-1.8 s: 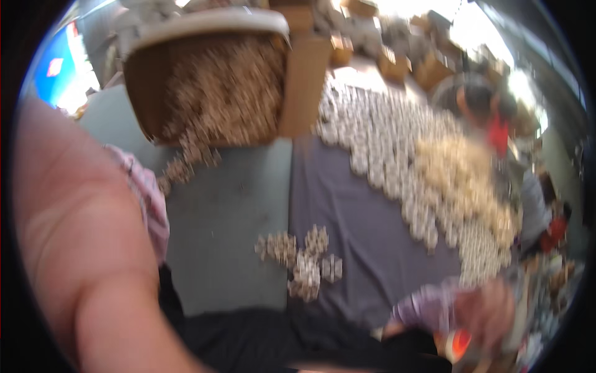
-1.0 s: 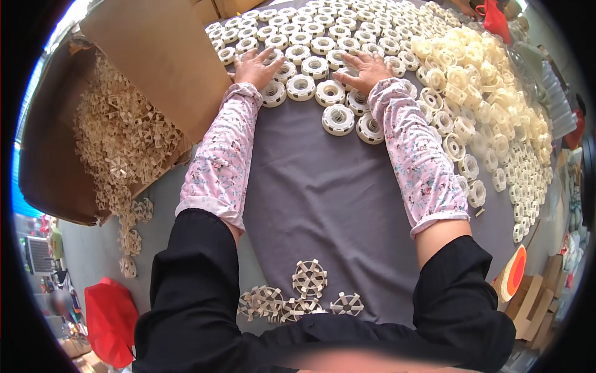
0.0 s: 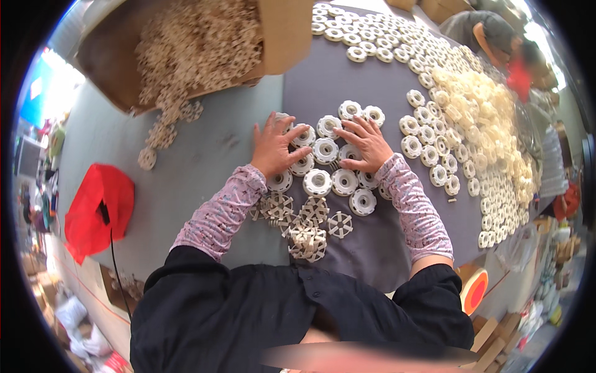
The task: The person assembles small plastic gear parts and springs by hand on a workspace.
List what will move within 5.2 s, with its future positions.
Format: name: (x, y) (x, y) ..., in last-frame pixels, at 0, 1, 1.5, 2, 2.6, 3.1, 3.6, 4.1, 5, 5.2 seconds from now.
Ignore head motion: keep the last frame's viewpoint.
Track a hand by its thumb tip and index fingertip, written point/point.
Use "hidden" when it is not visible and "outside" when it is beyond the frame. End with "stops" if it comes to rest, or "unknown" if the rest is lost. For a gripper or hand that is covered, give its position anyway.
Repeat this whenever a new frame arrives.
white round gear housing: (363, 201) (364, 226) stops
white round gear housing: (345, 182) (344, 207) stops
white round gear housing: (317, 182) (317, 206) stops
white round gear housing: (370, 177) (369, 199) stops
cream spoked plastic ring: hidden hidden hidden hidden hidden (375, 242) (345, 265) stops
assembled cream gear wheel: (147, 159) (147, 159) (180, 128) (210, 139) hidden hidden hidden hidden hidden hidden
left hand: (309, 152)/(306, 128) (213, 187)/(181, 174) (208, 133)/(174, 111) (229, 141)/(217, 123) (235, 216)/(206, 192) (291, 228)/(266, 193) (297, 313)/(306, 311) (225, 293)/(221, 290) (336, 278)/(348, 261) (336, 282)/(340, 265)
right hand: (341, 164)/(336, 128) (312, 263)/(303, 246) (323, 253)/(325, 236) (326, 252)/(329, 236) (327, 250)/(348, 231) (374, 241)/(385, 231) (340, 287)/(344, 279) (335, 299)/(336, 294) (358, 248)/(373, 232) (416, 209)/(426, 199)

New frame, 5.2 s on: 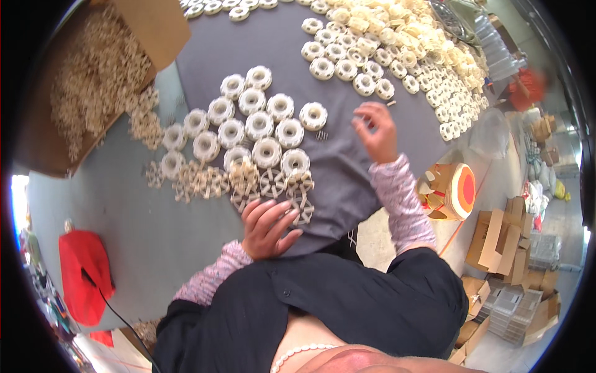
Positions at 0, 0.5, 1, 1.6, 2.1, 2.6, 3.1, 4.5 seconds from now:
stack of cream plastic rings: hidden hidden (375, 19) (294, 136) (271, 144) (99, 199) (81, 208) (72, 204)
white slotted plastic wheel: hidden hidden hidden hidden hidden (352, 11) (96, 187) (80, 185)
left hand: (300, 230)/(294, 211) (243, 188)/(229, 172) (226, 150)/(218, 136) (269, 154)/(289, 142) (261, 186)/(280, 148) (118, 189)/(99, 186) (93, 193)/(77, 198) (239, 241)/(248, 235)
right hand: (352, 123)/(358, 109) (356, 37)/(361, 3) (363, 30)/(368, 13) (309, 138)/(290, 104) (362, 36)/(371, 26) (365, 20)/(366, 6) (121, 177)/(111, 160) (267, 256)/(271, 223)

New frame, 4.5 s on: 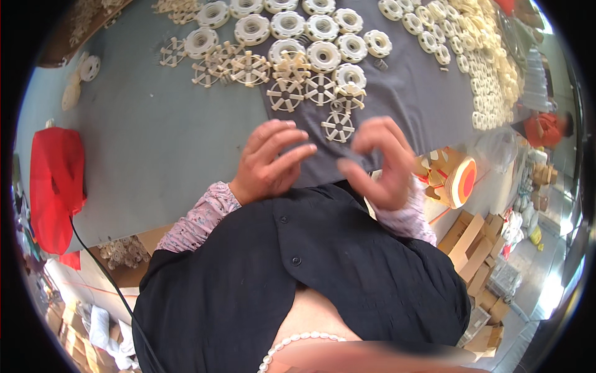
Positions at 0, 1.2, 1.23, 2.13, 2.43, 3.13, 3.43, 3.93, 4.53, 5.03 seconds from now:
white round gear housing: (350, 77) (253, 142) (252, 141) (250, 144) (250, 143) (251, 144) (250, 144) (249, 145) (234, 147) (145, 113)
cream spoked plastic ring: (338, 126) (323, 144) (325, 143) (301, 143) (296, 144) (290, 138) (290, 136) (255, 144) hidden hidden
cream spoked plastic ring: (285, 94) (285, 94) (285, 94) (285, 94) (285, 94) (285, 94) (285, 94) (285, 94) (285, 94) (277, 105)
left hand: (291, 153)/(309, 147) (255, 161)/(257, 126) (255, 160)/(255, 125) (253, 154)/(246, 132) (254, 155)/(249, 136) (256, 154)/(248, 136) (256, 155)/(247, 136) (252, 159)/(237, 129) (232, 157)/(220, 125) (279, 122)/(283, 94)
right hand: (337, 173)/(356, 136) (326, 161)/(327, 127) (325, 161)/(328, 126) (307, 160)/(306, 124) (303, 161)/(300, 126) (299, 155)/(293, 119) (298, 154)/(292, 118) (270, 157)/(251, 128) (284, 145)/(278, 123) (324, 89)/(328, 64)

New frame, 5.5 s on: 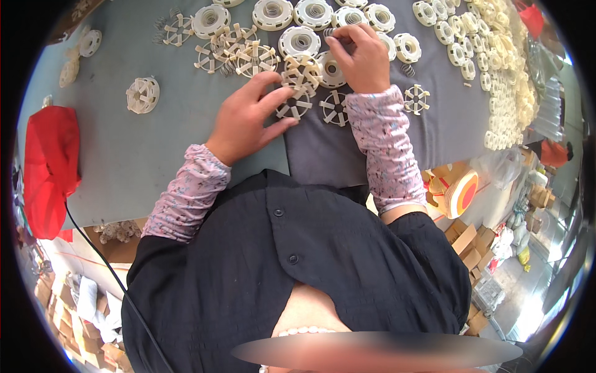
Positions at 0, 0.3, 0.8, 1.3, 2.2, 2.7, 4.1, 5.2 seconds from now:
white round gear housing: (331, 69) (325, 69) (295, 114) (247, 140) (242, 141) (242, 140) (245, 131) (258, 135)
cream spoked plastic ring: (336, 108) (336, 108) (335, 121) (329, 125) (276, 128) (258, 139) (242, 133) hidden
cream spoked plastic ring: (292, 103) (272, 98) (232, 68) stops
left hand: (286, 117)/(288, 91) (275, 108)/(264, 79) (298, 137)/(300, 95) (259, 155)/(257, 123) (257, 146)/(250, 127) (250, 152)/(240, 125) (242, 135)/(242, 108) (255, 143)/(255, 105)
right hand: (329, 40)/(336, 37) (329, 80)/(336, 74) (330, 138)/(338, 98) (338, 143)/(335, 106) (295, 144)/(286, 105) (278, 153)/(269, 115) (260, 152)/(255, 111) (267, 138)/(261, 99)

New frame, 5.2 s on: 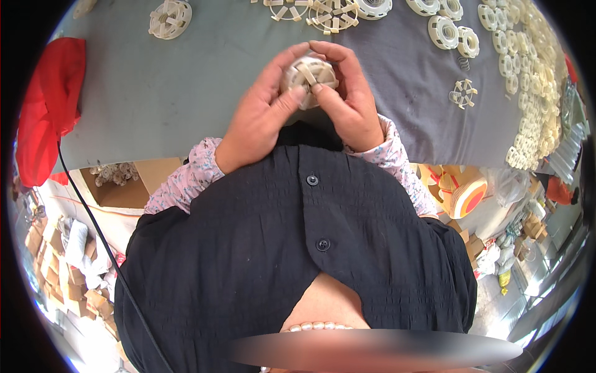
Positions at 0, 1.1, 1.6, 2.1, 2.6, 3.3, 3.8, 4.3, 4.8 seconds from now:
white round gear housing: (309, 81) (308, 83) (302, 81) (301, 79) (155, 59) stops
white round gear housing: (372, 6) (372, 6) (372, 6) (372, 6) (372, 6) (375, 26) (368, 80) stops
cream spoked plastic ring: (333, 13) (333, 13) (333, 13) (333, 13) (331, 15) (428, 58) (417, 65) (378, 83) (394, 84)
left hand: (302, 90)/(307, 50) (295, 78)/(310, 53) (283, 66)/(305, 49) (288, 69)/(302, 47) (160, 46)/(149, 28) (374, 44)/(374, 3) (365, 94)/(374, 71) (359, 85)/(362, 62) (359, 91)/(368, 70)
right hand: (312, 89)/(314, 46) (314, 87)/(308, 53) (308, 109)/(321, 56) (299, 106)/(312, 72) (340, 38)/(348, 21) (413, 80)/(439, 66) (408, 78)/(430, 57) (376, 101)/(388, 64) (386, 102)/(405, 68)

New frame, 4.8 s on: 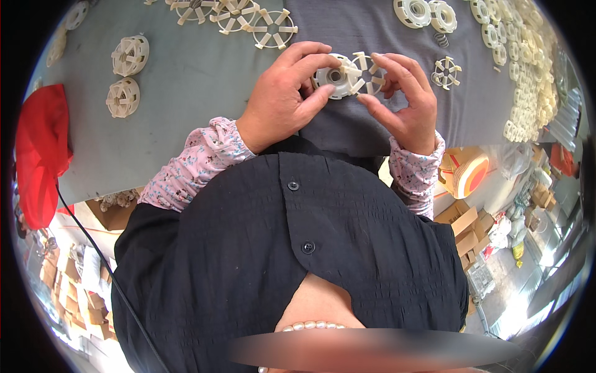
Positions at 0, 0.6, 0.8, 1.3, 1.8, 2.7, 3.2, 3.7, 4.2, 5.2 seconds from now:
white round gear housing: (334, 76) (335, 76) (334, 81) (336, 83) (306, 95) (157, 65) stops
white round gear housing: (412, 10) (412, 10) (412, 10) (412, 10) (412, 10) (263, 88) (267, 88) (268, 88) (219, 78) hidden
white round gear housing: hidden hidden hidden hidden hidden hidden hidden hidden outside (253, 17)
cream spoked plastic ring: (365, 75) (334, 76) hidden hidden hidden hidden hidden hidden hidden hidden
cream spoked plastic ring: (274, 28) (274, 28) (274, 28) (274, 28) (274, 28) (271, 24) (347, 44) (266, 90) hidden hidden
left hand: (328, 88)/(334, 65) (323, 83)/(335, 49) (322, 103)/(336, 58) (329, 105)/(336, 61) (300, 114)/(294, 72) (270, 112)/(263, 70) (267, 106)/(263, 75) (258, 104)/(249, 72) (228, 99)/(204, 59) (202, 29)/(193, 10)
right hand: (359, 95)/(373, 56) (333, 99)/(343, 59) (336, 105)/(346, 62) (345, 94)/(347, 63) (382, 50)/(394, 38) (292, 38)/(286, 25) (346, 59)/(366, 21) (278, 113)/(259, 72) (288, 16)/outside (274, 38)/(260, 12)

